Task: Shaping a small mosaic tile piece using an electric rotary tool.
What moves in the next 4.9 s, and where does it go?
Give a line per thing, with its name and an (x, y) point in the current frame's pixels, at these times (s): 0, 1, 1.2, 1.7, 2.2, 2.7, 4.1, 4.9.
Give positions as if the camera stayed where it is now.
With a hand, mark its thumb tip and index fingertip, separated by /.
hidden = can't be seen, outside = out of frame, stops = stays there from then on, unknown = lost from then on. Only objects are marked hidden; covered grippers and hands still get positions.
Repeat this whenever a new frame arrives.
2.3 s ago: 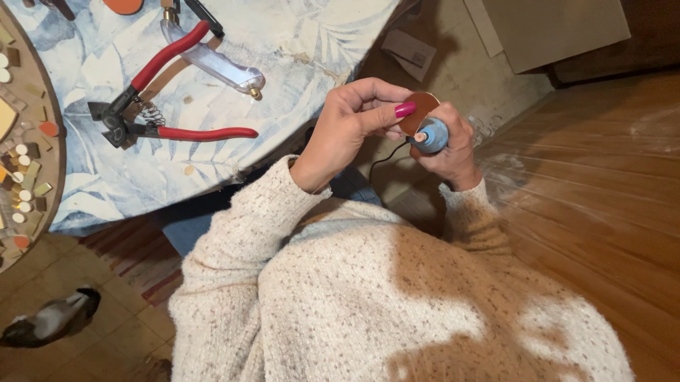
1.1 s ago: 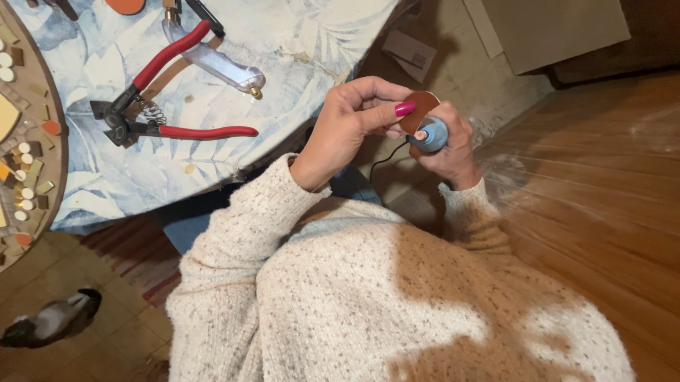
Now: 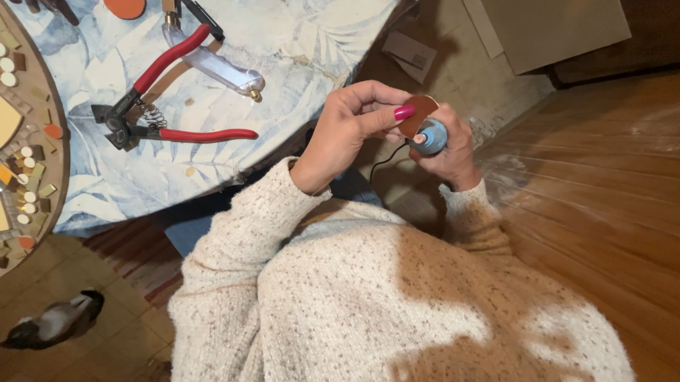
blue electric rotary tool: (430, 137) (435, 131) (433, 134) (439, 131) (440, 129) (441, 129) (439, 130) (435, 135)
right hand: (401, 145)/(423, 120) (412, 136)/(428, 110) (410, 139)/(425, 114) (414, 134)/(435, 109) (416, 133)/(435, 109) (419, 133)/(438, 111) (414, 133)/(432, 111) (411, 139)/(427, 114)

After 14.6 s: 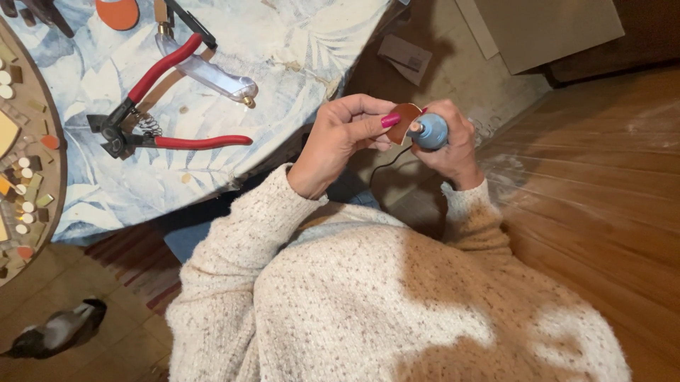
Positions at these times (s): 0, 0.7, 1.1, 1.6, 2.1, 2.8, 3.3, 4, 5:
right hand: (413, 139)/(425, 112) (415, 138)/(424, 112) (414, 140)/(424, 113) (411, 144)/(419, 116) (411, 144)/(418, 116) (412, 147)/(417, 118) (410, 147)/(415, 121) (409, 148)/(413, 122) (415, 141)/(423, 113)

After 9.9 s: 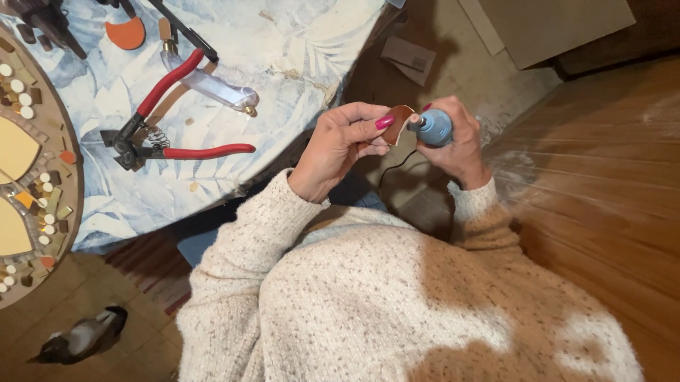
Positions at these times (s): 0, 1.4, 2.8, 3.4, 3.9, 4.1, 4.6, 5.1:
blue electric rotary tool: (432, 127) (434, 128) (443, 131) (439, 134) (430, 142) (429, 144) stops
left hand: (387, 120)/(391, 112) (388, 121)/(390, 113) (396, 130)/(395, 117) (397, 131)/(394, 118) (394, 128)/(393, 116) stops
right hand: (419, 136)/(428, 109) (422, 138)/(430, 108) (419, 137)/(435, 111) (409, 142)/(429, 115) (404, 147)/(415, 122) (403, 153)/(415, 124) stops

